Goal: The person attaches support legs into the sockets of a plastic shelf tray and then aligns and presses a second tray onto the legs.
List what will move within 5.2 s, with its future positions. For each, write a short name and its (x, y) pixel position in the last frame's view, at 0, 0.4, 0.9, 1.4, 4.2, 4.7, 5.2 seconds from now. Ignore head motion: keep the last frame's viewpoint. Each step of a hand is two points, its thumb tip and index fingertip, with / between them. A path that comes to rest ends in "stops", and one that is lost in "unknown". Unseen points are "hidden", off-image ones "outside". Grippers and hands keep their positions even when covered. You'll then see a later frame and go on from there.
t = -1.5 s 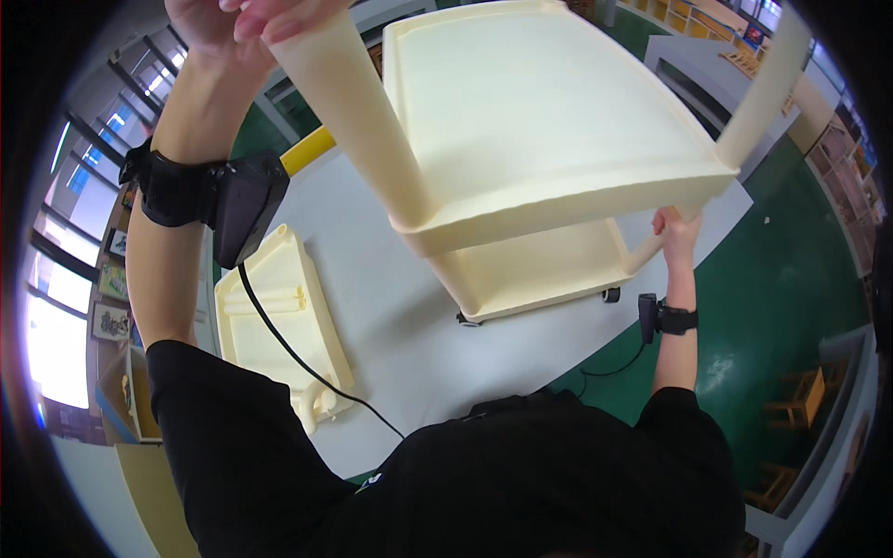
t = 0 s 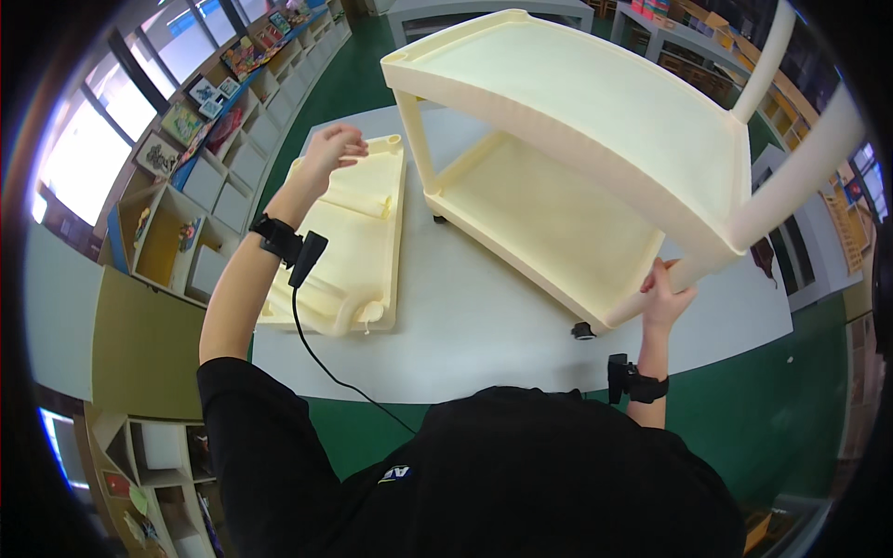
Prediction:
cream plastic two-tier cart: (572, 174) (570, 174) (581, 191) (591, 211) (579, 235) (584, 229) (577, 228)
cream plastic support leg: (802, 174) (784, 166) (799, 146) (805, 181) (778, 193) stops
cream plastic support leg: (349, 208) (349, 208) (312, 218) (308, 178) (433, 116) (447, 150) (454, 159)
left hand: (357, 134)/(360, 135) (365, 222)/(379, 209) (347, 221)/(347, 221) (319, 181)/(311, 176) outside outside/(410, 11) (333, 35)/(399, 41)
right hand: (657, 257)/(657, 269) (714, 251)/(715, 257) (722, 241)/(721, 248) (731, 243)/(717, 256) (728, 240)/(718, 246) stops

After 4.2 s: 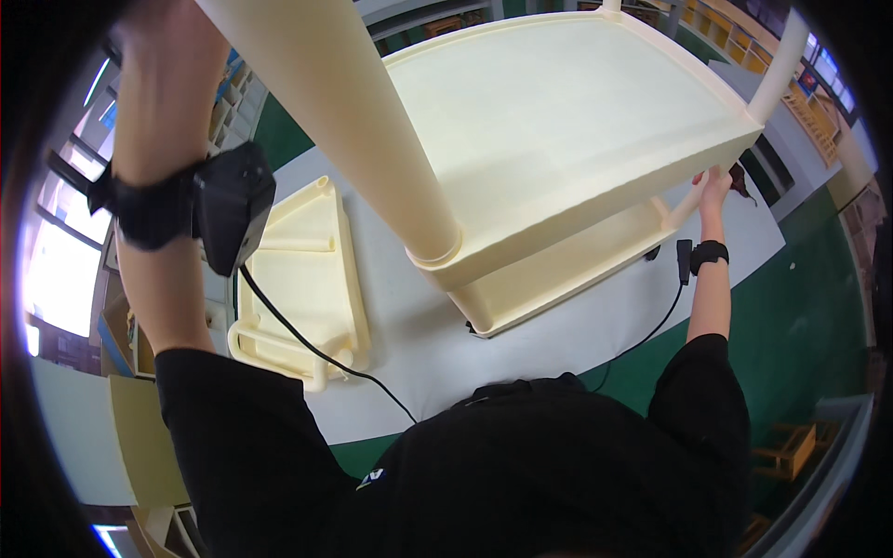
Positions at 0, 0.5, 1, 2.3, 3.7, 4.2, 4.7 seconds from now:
cream plastic two-tier cart: (558, 195) (561, 187) (555, 188) (566, 191) (599, 241) (666, 522) (543, 256)
cream plastic support leg: (342, 105) (363, 135) (363, 144) (364, 123) (360, 279) (646, 350) (727, 311)
right hand: (713, 156)/(705, 166) (710, 152)/(704, 166) (710, 157)/(704, 172) (713, 152)/(706, 166) (674, 134)/(684, 145) (643, 271)/(627, 260) (556, 284)/(563, 268)

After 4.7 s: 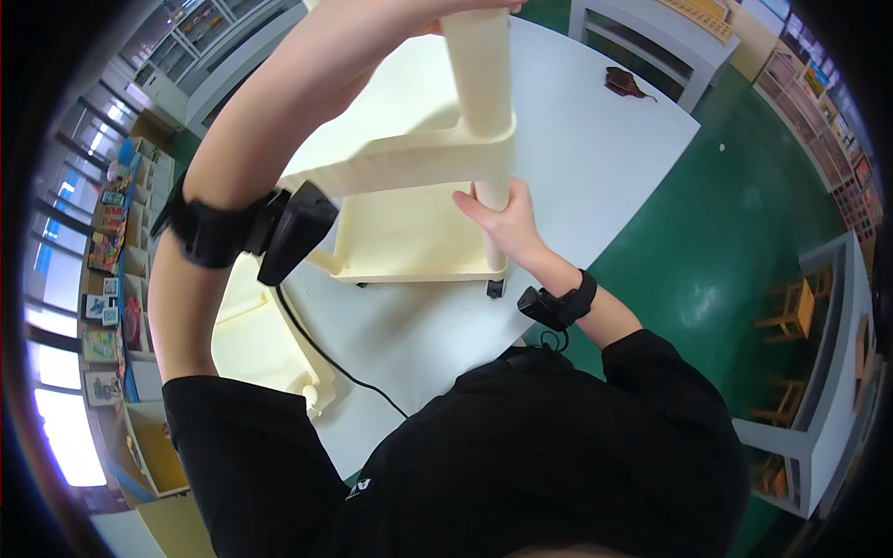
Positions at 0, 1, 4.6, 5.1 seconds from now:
cream plastic two-tier cart: (412, 160) (440, 106) (461, 124) (465, 133)
cream plastic support leg: (479, 56) outside outside outside
cream plastic support leg: (240, 310) (236, 301) hidden (238, 58)
left hand: outside (250, 307)/(251, 284) unknown
right hand: (456, 202)/(461, 190) (553, 100)/(559, 99) (569, 113)/(572, 96) (573, 117)/(578, 100)

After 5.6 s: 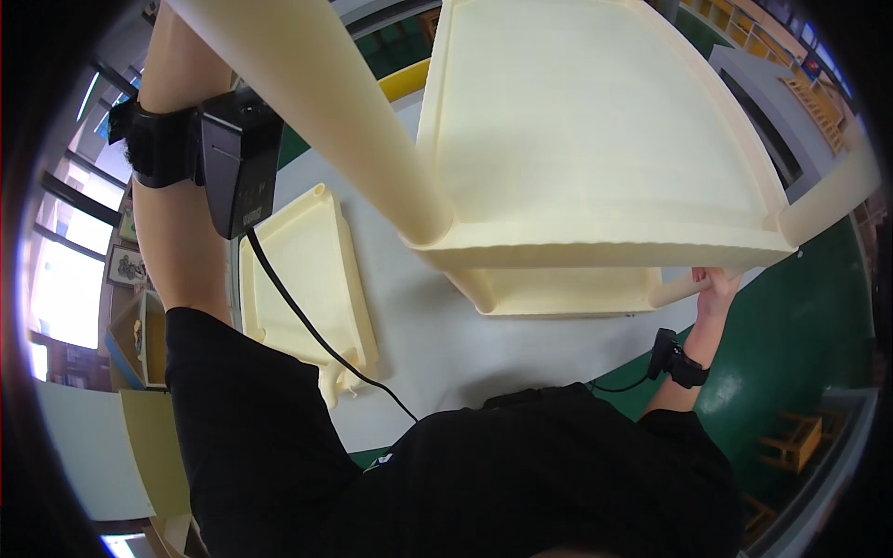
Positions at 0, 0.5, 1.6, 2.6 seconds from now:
cream plastic two-tier cart: (586, 202) (575, 217) (606, 218) (585, 171)
cream plastic support leg: (837, 193) (837, 193) (849, 164) hidden
cream plastic support leg: (328, 105) (282, 119) (221, 80) (771, 108)
right hand: (706, 257)/(717, 239) (708, 258)/(710, 250) (690, 271)/(698, 248) (628, 306)/(623, 293)

